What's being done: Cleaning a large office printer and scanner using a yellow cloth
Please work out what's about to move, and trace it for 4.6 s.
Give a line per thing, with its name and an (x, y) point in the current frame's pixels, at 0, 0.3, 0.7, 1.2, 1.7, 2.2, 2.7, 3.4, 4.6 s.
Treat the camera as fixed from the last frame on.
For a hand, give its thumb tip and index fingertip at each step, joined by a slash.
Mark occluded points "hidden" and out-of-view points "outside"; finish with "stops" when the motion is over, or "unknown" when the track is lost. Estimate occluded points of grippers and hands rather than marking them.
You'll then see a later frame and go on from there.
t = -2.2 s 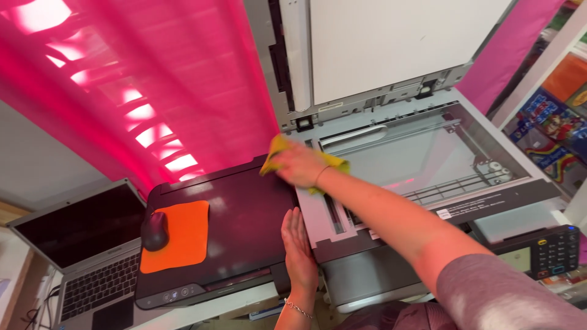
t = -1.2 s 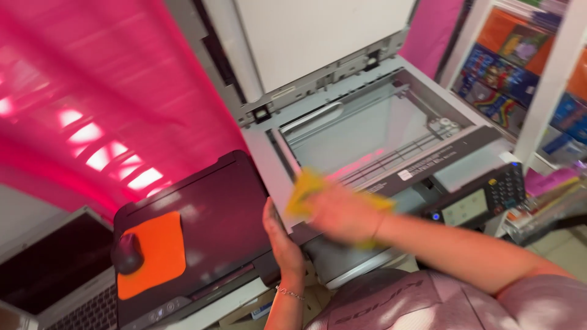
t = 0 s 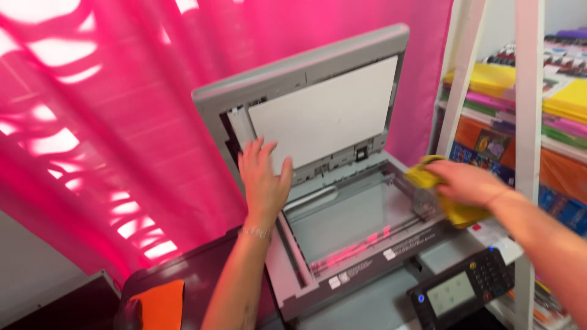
yellow cloth: (442, 191) (388, 202) (364, 132) (346, 135) (315, 212) (447, 275) (446, 293) (419, 304) (287, 247)
grey scanner lid with document feeder: (312, 115) (314, 117) (317, 113) (318, 114) (325, 120) (357, 180) (355, 205) (353, 209) (350, 204)
left hand: (284, 159)/(271, 144) (268, 90)/(239, 68) (262, 95)/(246, 76) (264, 101)/(253, 84) (268, 122)/(258, 103) (310, 238)/(299, 225) (324, 280)/(320, 274) (315, 294)/(322, 290) outside
right hand: (440, 192)/(426, 171) (391, 201)/(372, 186) (373, 118)/(381, 115) (356, 124)/(359, 115) (302, 197)/(295, 194) (451, 279)/(439, 264) (450, 287)/(441, 258) (418, 293)/(410, 272) (277, 291)/(282, 275)

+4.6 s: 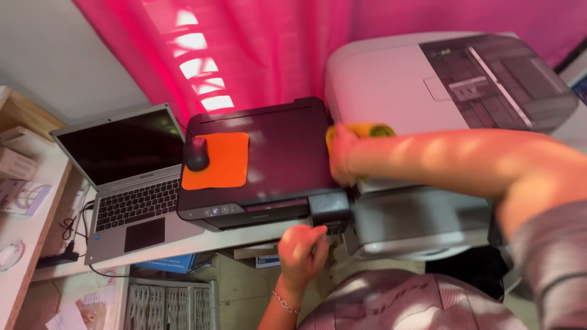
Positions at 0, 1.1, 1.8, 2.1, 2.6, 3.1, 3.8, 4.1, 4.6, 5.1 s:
yellow cloth: (360, 136) (435, 209) (438, 206) (423, 220) (400, 201) (463, 220) (484, 270) outside outside (584, 206)
left hand: (322, 234)/(325, 231) (395, 269)/(400, 265) (396, 302)/(398, 295) (364, 283)/(367, 277) (333, 283)/(336, 278) (351, 281)/(354, 279) (387, 288)/(390, 285) (444, 267)/(441, 258) (492, 240)/(473, 224) (506, 223)/(484, 205)
right hand: (339, 174)/(344, 162) (397, 229)/(404, 201) (407, 209)/(413, 190) (387, 209)/(378, 210) (353, 190)/(369, 180) (436, 235)/(439, 229) (497, 280)/(482, 259) outside outside/(572, 182) outside/(572, 193)

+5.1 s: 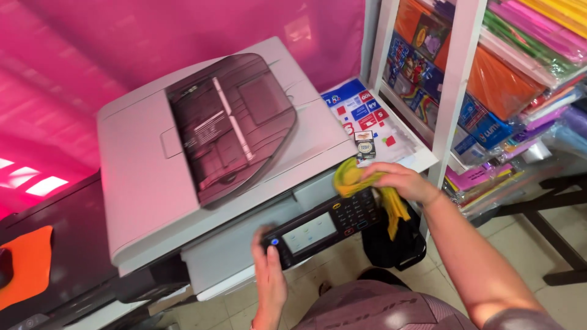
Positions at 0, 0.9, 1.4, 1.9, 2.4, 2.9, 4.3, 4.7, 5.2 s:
yellow cloth: (371, 188) (290, 71) (327, 117) (319, 103) (318, 115) (316, 105) (366, 131) (369, 143) (339, 146)
small grey paper stopper flap: hidden (296, 98) (296, 98) (296, 98) (289, 102) (301, 89) (310, 92) (303, 99) (307, 97)
left hand: (270, 248)/(267, 228) (372, 182)/(342, 157) (370, 183)/(341, 159) (368, 180)/(346, 155) (367, 178)/(348, 156) (365, 181)/(349, 158) (353, 170)/(328, 151) (361, 161)/(338, 144) (362, 164)/(342, 143)
right hand: (375, 181)/(361, 178) (291, 68)/(285, 59) (328, 105)/(317, 99) (308, 87)/(306, 77) (289, 96)/(300, 76) (297, 88)/(301, 73) (346, 111)/(342, 113) (338, 110)/(316, 102) (338, 125)/(327, 121)

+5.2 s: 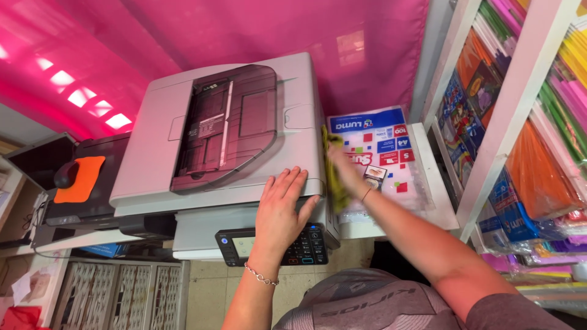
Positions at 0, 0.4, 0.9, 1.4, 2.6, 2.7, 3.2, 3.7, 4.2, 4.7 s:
yellow cloth: (333, 170) (332, 185) (336, 223) (339, 228) (356, 238) (352, 238) (355, 247) (350, 240) (354, 243) (410, 250)
grey printer access door: (329, 192) (329, 192) (329, 192) (329, 192) (329, 192) (329, 192) (330, 175) (327, 174) (325, 173) (361, 175)
left hand: (318, 198)/(306, 171) (318, 198)/(306, 172) (312, 195)/(306, 172) (316, 198)/(308, 173) (309, 196)/(305, 179) (309, 196)/(305, 180) (309, 197)/(305, 181) (310, 197)/(305, 181) (311, 200)/(305, 183) (305, 199)/(299, 183)
right hand: (337, 149)/(331, 141) (331, 168)/(327, 154) (334, 200)/(331, 186) (336, 209)/(334, 195) (336, 211)/(324, 213) (329, 212)/(319, 215) (339, 213)/(331, 214) (332, 209)/(325, 209) (339, 212)/(331, 211) (390, 217)/(383, 219)

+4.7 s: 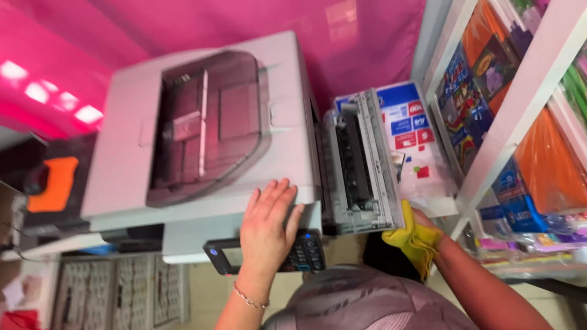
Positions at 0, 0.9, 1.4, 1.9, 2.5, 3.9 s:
yellow cloth: (413, 240) (428, 211) (358, 119) (376, 164) (356, 225) (338, 204)
grey printer access door: (360, 165) (360, 168) (360, 168) (360, 168) (328, 164) (322, 168)
right hand: (392, 207)/(384, 210) (418, 195)/(428, 184) (358, 134)/(354, 121) (375, 178)/(367, 164) (344, 219)/(340, 203) (332, 194)/(330, 182)

